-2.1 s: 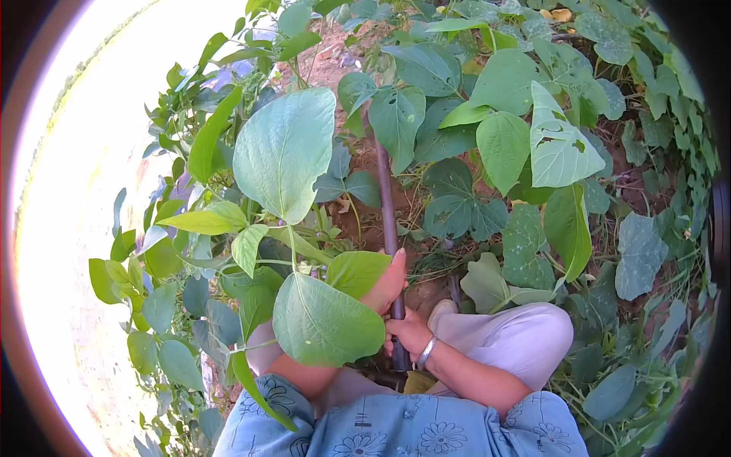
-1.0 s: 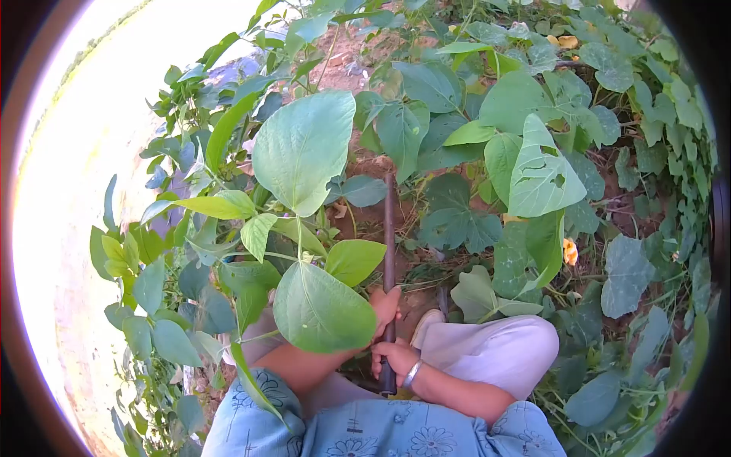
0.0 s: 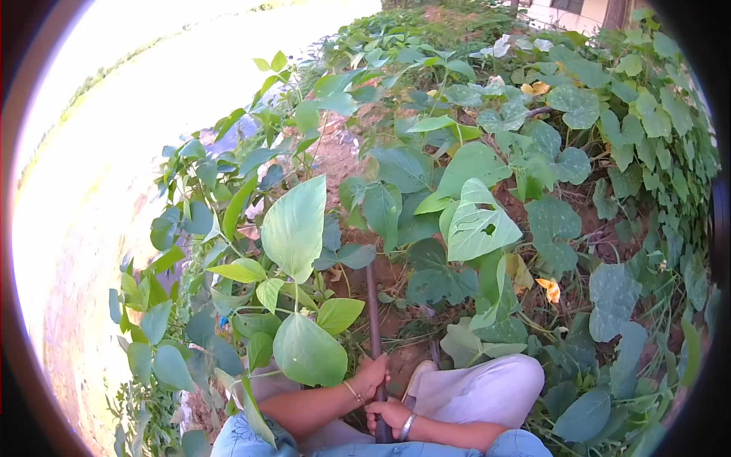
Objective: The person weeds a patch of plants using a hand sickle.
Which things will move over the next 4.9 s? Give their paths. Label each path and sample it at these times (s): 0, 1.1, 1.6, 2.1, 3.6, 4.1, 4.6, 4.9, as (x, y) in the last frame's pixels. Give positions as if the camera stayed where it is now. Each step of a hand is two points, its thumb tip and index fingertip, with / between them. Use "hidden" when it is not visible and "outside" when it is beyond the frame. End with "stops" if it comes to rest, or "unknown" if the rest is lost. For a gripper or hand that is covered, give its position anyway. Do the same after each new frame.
hoe with dark brown handle: (373, 314) (378, 322) (370, 255) (373, 324) (371, 252) (374, 323) (369, 259) (379, 322)
left hand: (386, 354)/(386, 364) (389, 360)/(390, 370) (387, 314)/(383, 322) (387, 360)/(387, 368) (387, 311)/(384, 318) (387, 357)/(389, 368) (386, 314)/(383, 321) (389, 349)/(388, 358)
right hand: (365, 408)/(368, 409) (367, 412)/(372, 416) (365, 383)/(368, 377) (367, 413)/(372, 417) (367, 379)/(372, 376) (369, 412)/(371, 412) (367, 384)/(369, 379) (367, 404)/(368, 403)

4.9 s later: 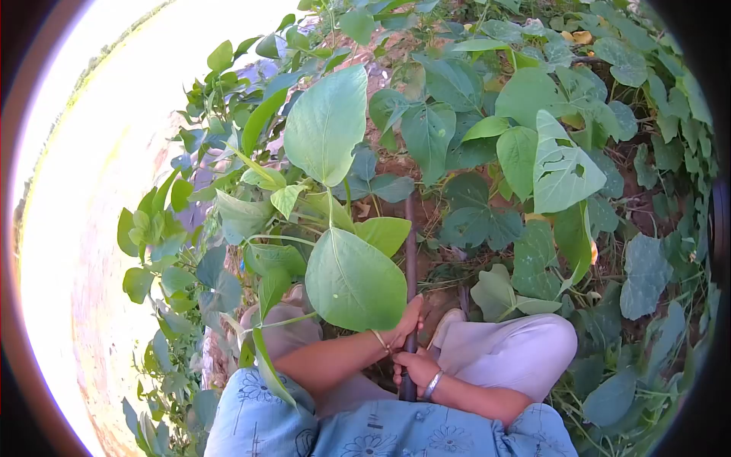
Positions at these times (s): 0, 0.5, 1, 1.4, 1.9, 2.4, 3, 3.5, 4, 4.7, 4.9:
hoe with dark brown handle: (411, 263) (418, 284) (426, 267) (398, 252) (402, 236) (411, 256) (408, 258) (411, 254) (415, 244) (422, 199) (413, 232)
left hand: (419, 294)/(418, 305) (424, 334)/(428, 343) (426, 353)/(418, 353) (402, 351)/(395, 352) (382, 370)/(376, 364) (399, 375)/(394, 376) (413, 342)/(404, 338) (405, 375)/(400, 373) (416, 353)/(410, 354) (420, 329)/(410, 327) (421, 342)/(415, 343)
right hand: (393, 357)/(394, 356) (412, 355)/(427, 362) (408, 289)/(409, 291) (381, 272)/(387, 273) (383, 253)/(396, 246) (387, 284)/(397, 284) (400, 232)/(412, 228) (388, 286)/(399, 285) (400, 277)/(410, 270) (403, 225)/(414, 218) (399, 268)/(410, 262)

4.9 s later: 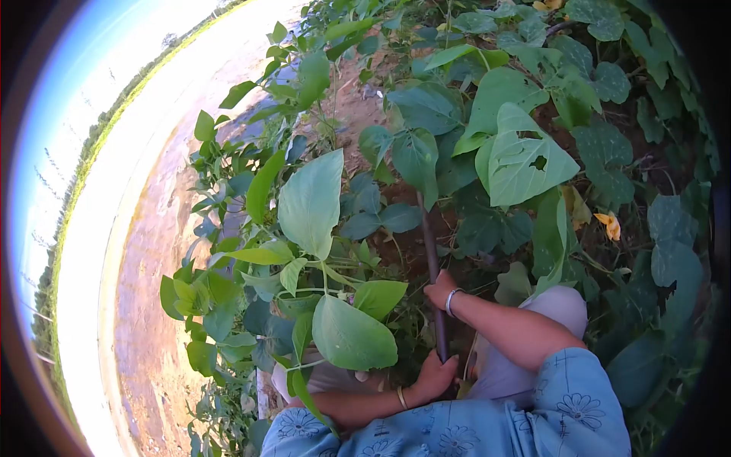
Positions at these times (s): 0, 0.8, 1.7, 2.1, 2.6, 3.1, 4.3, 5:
hoe with dark brown handle: (432, 251) (431, 226) (446, 222) (425, 282) (436, 224) (439, 275) (440, 257) (441, 274)
left hand: (454, 355)/(448, 356) (455, 339)/(451, 338) (462, 331)/(456, 334) (461, 367)/(455, 376) (457, 328)/(452, 328) (464, 370)/(457, 375) (466, 357)/(461, 358) (464, 372)/(456, 378)
right hand: (426, 288)/(436, 279) (421, 260)/(427, 255) (434, 257)/(439, 253) (420, 317)/(425, 318) (422, 254)/(427, 244) (430, 317)/(434, 318) (430, 290)/(434, 289) (431, 321)/(435, 321)

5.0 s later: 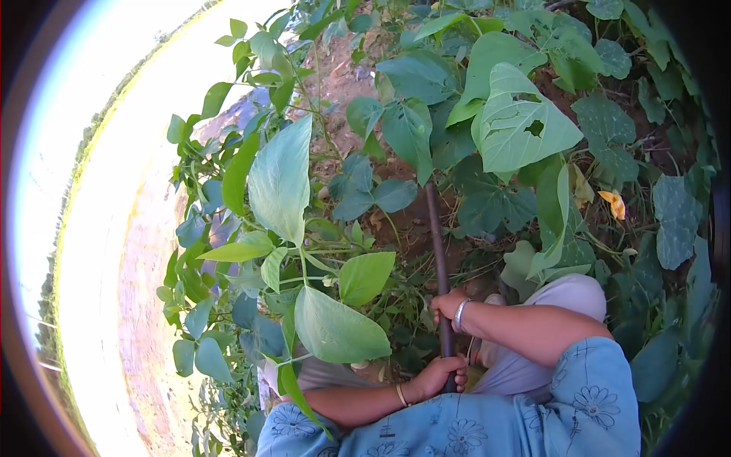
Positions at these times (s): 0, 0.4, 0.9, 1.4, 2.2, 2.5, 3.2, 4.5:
hoe with dark brown handle: (440, 254) (446, 199) (431, 258) (447, 200) (442, 227) (443, 171) (439, 235) (427, 188)
left hand: (467, 359)/(459, 366) (467, 315)/(463, 312) (466, 355)/(462, 358) (467, 313)/(463, 312) (470, 341)/(466, 341) (464, 297)/(460, 296) (469, 343)/(466, 346) (458, 285)/(455, 285)
right hand: (431, 304)/(435, 305) (429, 235)/(436, 230) (425, 302)/(429, 304) (432, 234)/(437, 228) (432, 268)/(436, 267) (427, 214)/(434, 210) (428, 275)/(433, 272) (415, 215)/(421, 209)

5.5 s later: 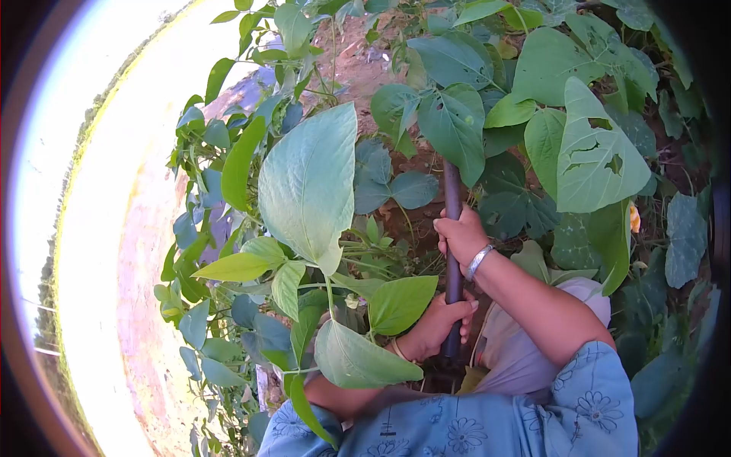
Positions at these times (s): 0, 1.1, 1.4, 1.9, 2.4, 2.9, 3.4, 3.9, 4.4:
hoe with dark brown handle: (452, 192) (453, 191) (435, 271) (441, 221) (457, 253) (460, 208) (456, 254) (456, 211) (440, 274)
left hand: (474, 306)/(471, 305) (476, 295)/(471, 304) (475, 363)/(470, 374) (480, 335)/(475, 337) (475, 362)/(467, 369) (483, 328)/(478, 329) (476, 377)/(467, 383) (478, 332)/(471, 335) (475, 375)/(467, 381)
right hand: (434, 224)/(443, 218) (441, 222)/(447, 210) (432, 313)/(438, 311) (429, 260)/(436, 253) (444, 300)/(449, 303) (443, 252)/(449, 245) (442, 306)/(445, 309) (436, 247)/(441, 240) (430, 307)/(436, 309)

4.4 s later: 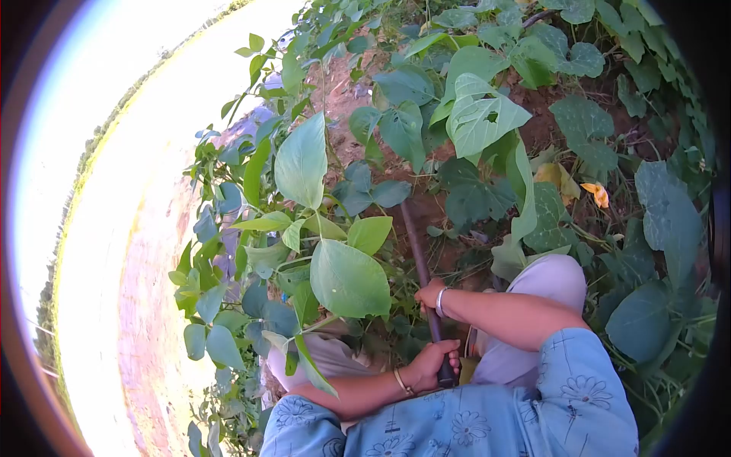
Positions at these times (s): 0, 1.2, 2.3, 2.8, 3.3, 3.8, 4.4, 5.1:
hoe with dark brown handle: (419, 260) (433, 252) (428, 253) (417, 221) (428, 245) (423, 227) (426, 224) (426, 251)
left hand: (460, 344)/(453, 351) (464, 335)/(458, 344) (459, 327)/(456, 336) (451, 301)/(447, 306) (459, 329)/(454, 339) (455, 305)/(451, 309) (460, 312)/(456, 319) (458, 335)/(454, 342)
right hand: (416, 296)/(421, 297) (427, 292)/(432, 293) (424, 286)/(427, 286) (412, 249)/(418, 247) (424, 286)/(426, 286) (419, 264)/(424, 263) (422, 263)/(426, 260) (421, 295)/(427, 297)

